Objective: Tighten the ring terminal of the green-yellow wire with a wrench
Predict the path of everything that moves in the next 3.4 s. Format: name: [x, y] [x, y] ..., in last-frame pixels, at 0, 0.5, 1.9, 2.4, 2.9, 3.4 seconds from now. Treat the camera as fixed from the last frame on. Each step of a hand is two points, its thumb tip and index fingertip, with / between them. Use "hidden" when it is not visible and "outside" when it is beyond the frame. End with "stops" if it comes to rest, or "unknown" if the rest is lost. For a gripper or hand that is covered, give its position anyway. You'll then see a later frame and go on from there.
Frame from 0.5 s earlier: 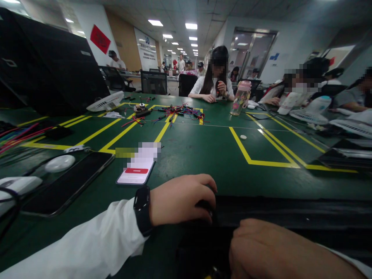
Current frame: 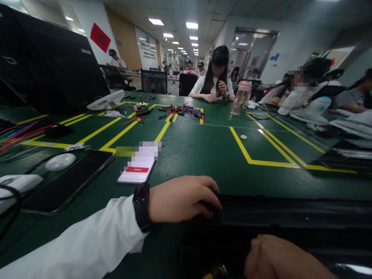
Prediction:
left hand: [210, 214]/[221, 215] [208, 213]/[218, 219] [210, 213]/[213, 218] [213, 214]/[210, 210] [212, 218]/[211, 214] [211, 215]/[212, 217]

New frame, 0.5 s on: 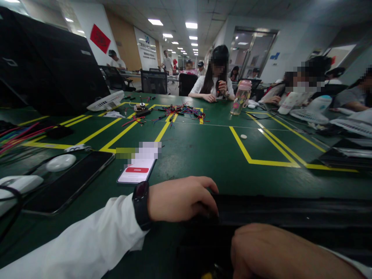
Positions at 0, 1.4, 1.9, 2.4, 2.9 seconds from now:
left hand: [208, 213]/[218, 219] [209, 213]/[213, 217] [213, 213]/[209, 210] [212, 218]/[210, 214] [210, 215]/[211, 216]

